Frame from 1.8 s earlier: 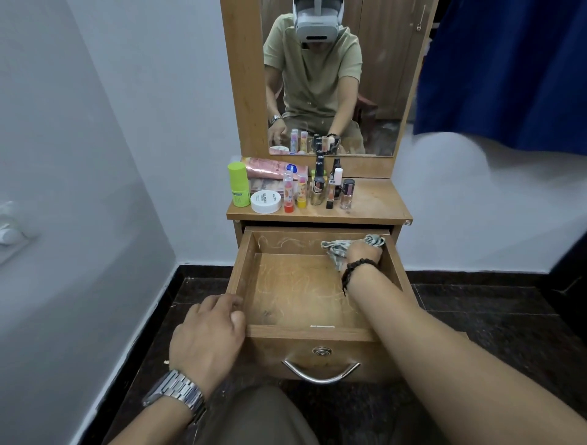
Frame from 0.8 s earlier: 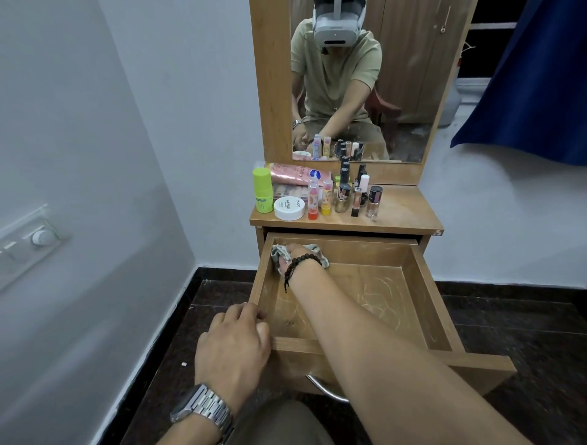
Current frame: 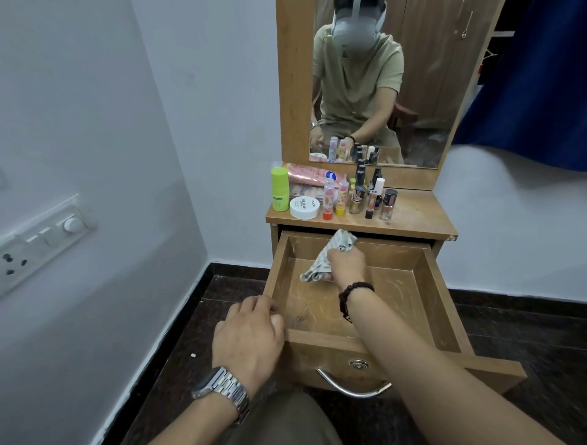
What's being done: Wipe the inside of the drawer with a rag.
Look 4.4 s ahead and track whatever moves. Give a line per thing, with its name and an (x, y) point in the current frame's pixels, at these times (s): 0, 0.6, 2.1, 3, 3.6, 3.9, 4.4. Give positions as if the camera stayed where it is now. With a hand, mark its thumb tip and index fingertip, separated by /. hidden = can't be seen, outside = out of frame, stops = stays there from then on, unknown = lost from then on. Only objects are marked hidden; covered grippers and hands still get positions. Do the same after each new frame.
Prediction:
green and white checked rag: (327, 256) (294, 269) (290, 269) (295, 274) (295, 270) (294, 294) (289, 300)
left hand: (273, 308)/(278, 299) (275, 308)/(277, 302) (275, 308)/(278, 307) (273, 310)/(275, 312) stops
right hand: (332, 257)/(330, 252) (300, 270)/(298, 268) (305, 274)/(299, 242) (315, 262)/(302, 250) (311, 272)/(293, 257) (299, 290)/(288, 275) (284, 287)/(280, 291)

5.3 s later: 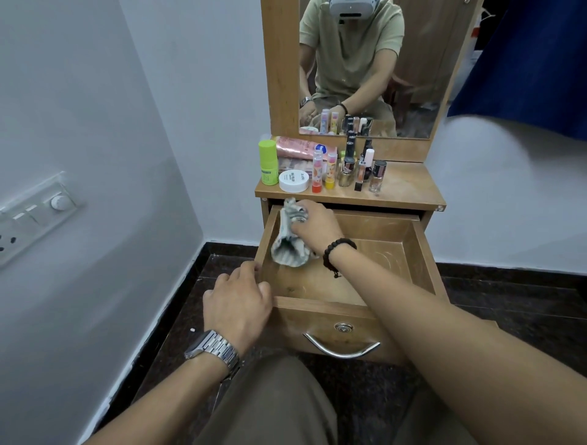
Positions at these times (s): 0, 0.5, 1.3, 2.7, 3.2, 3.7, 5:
green and white checked rag: (290, 239) (281, 265) (376, 272) (287, 281) (276, 237) (269, 270) (397, 304)
left hand: (259, 277)/(257, 260) (259, 279)/(258, 261) (261, 276)/(262, 264) (263, 277)/(263, 261) (262, 275)/(262, 248) (264, 275)/(256, 237) (262, 275)/(261, 246)
right hand: (297, 223)/(293, 222) (286, 287)/(279, 265) (370, 272)/(375, 263) (282, 271)/(282, 270) (273, 216)/(269, 222) (269, 278)/(270, 282) (390, 293)/(405, 296)

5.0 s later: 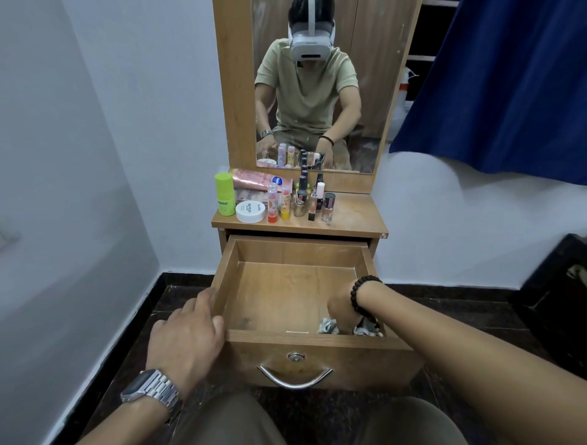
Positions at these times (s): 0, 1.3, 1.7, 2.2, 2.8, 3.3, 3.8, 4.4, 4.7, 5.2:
green and white checked rag: (349, 328) (313, 255) (275, 253) (267, 254) (257, 254) (232, 297) (238, 302) (303, 266) (293, 293) (251, 279)
left hand: (214, 307)/(214, 277) (214, 308)/(219, 284) (214, 311)/(219, 283) (214, 310)/(218, 283) (211, 314)/(217, 286) (213, 311)/(219, 286) (213, 310)/(218, 284) (211, 309)/(215, 286) stops
right hand: (342, 318)/(355, 320) (324, 249)/(325, 251) (285, 243)/(285, 246) unknown

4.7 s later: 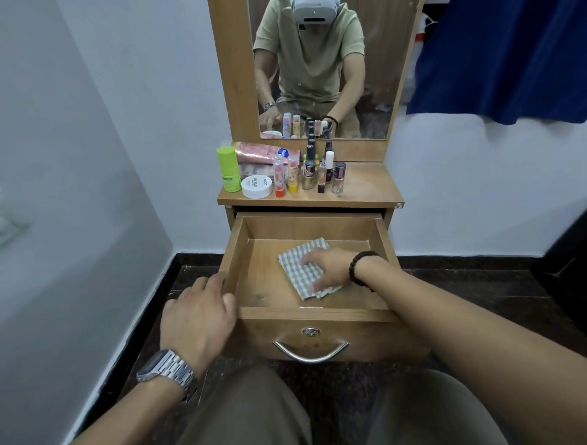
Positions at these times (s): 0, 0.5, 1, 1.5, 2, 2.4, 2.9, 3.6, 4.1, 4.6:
green and white checked rag: (305, 269) (262, 256) (262, 294) (355, 300) (264, 303) (334, 256) (370, 244) (353, 247) (376, 233) (268, 263)
left hand: (223, 286)/(226, 265) (224, 291)/(226, 269) (225, 293)/(228, 269) (225, 289)/(225, 268) (224, 290)/(227, 272) (224, 288)/(227, 274) (225, 288)/(230, 274) (225, 290)/(231, 278) stops
right hand: (306, 283)/(300, 261) (251, 256)/(252, 242) (254, 292)/(246, 289) (331, 317)/(331, 318) (267, 306)/(260, 315) (346, 249)/(339, 259) (367, 258)/(359, 239) (349, 250)/(351, 254) (356, 248)/(352, 242) (284, 260)/(274, 249)

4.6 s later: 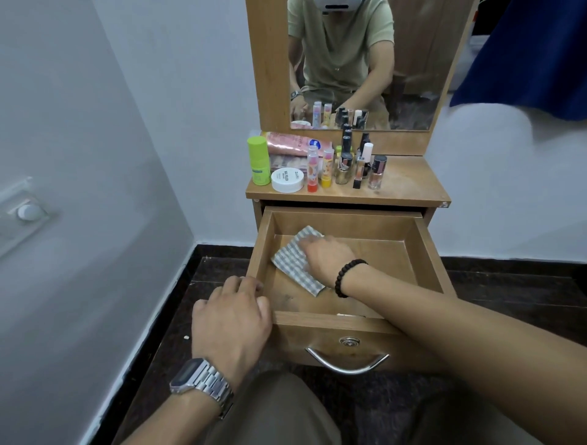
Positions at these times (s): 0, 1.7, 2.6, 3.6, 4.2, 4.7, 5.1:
green and white checked rag: (297, 261) (274, 247) (267, 251) (268, 244) (324, 251) (294, 238) (313, 241)
left hand: (258, 296)/(262, 279) (257, 294)/(261, 275) (258, 288)/(240, 241) (258, 289)/(242, 242) (255, 295)/(247, 248) (254, 296)/(256, 259) (256, 295)/(256, 281)
right hand: (315, 259)/(303, 247) (279, 220)/(279, 225) (246, 228)/(263, 235) (263, 223)/(266, 231) (314, 234)/(319, 236) (308, 239)/(291, 226) (330, 241)/(324, 240)

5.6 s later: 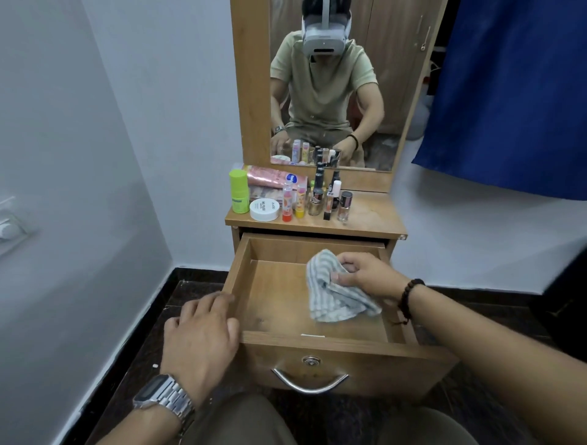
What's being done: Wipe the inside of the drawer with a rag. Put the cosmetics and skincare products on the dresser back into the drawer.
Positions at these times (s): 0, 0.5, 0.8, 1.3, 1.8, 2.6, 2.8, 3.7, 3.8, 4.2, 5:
green and white checked rag: (335, 289) (346, 301) (414, 252) (378, 204) (370, 204) (379, 201) stops
pink Vaseline lotion tube: (271, 178) (271, 178) (271, 178) (271, 178) (271, 178) (271, 178) (271, 178) (271, 178) (270, 176) (270, 174) (207, 110)
left hand: (230, 316)/(235, 290) (329, 289)/(326, 275) (315, 303)/(328, 296) (309, 310)/(312, 308) (315, 305)/(317, 301) (313, 315)/(313, 314) (289, 283)/(303, 282) (240, 177)/(250, 164) (242, 174)/(250, 162) (242, 180)/(241, 165) (173, 135)/(166, 115)
right hand: (330, 279)/(327, 276) (348, 300)/(330, 286) (425, 232)/(407, 237) (385, 199)/(390, 198) (367, 199)/(361, 195) (378, 226)/(373, 200) (363, 252)/(357, 226) (333, 275)/(326, 252) (331, 275)/(323, 255) (329, 278)/(321, 255) (336, 274)/(330, 252)

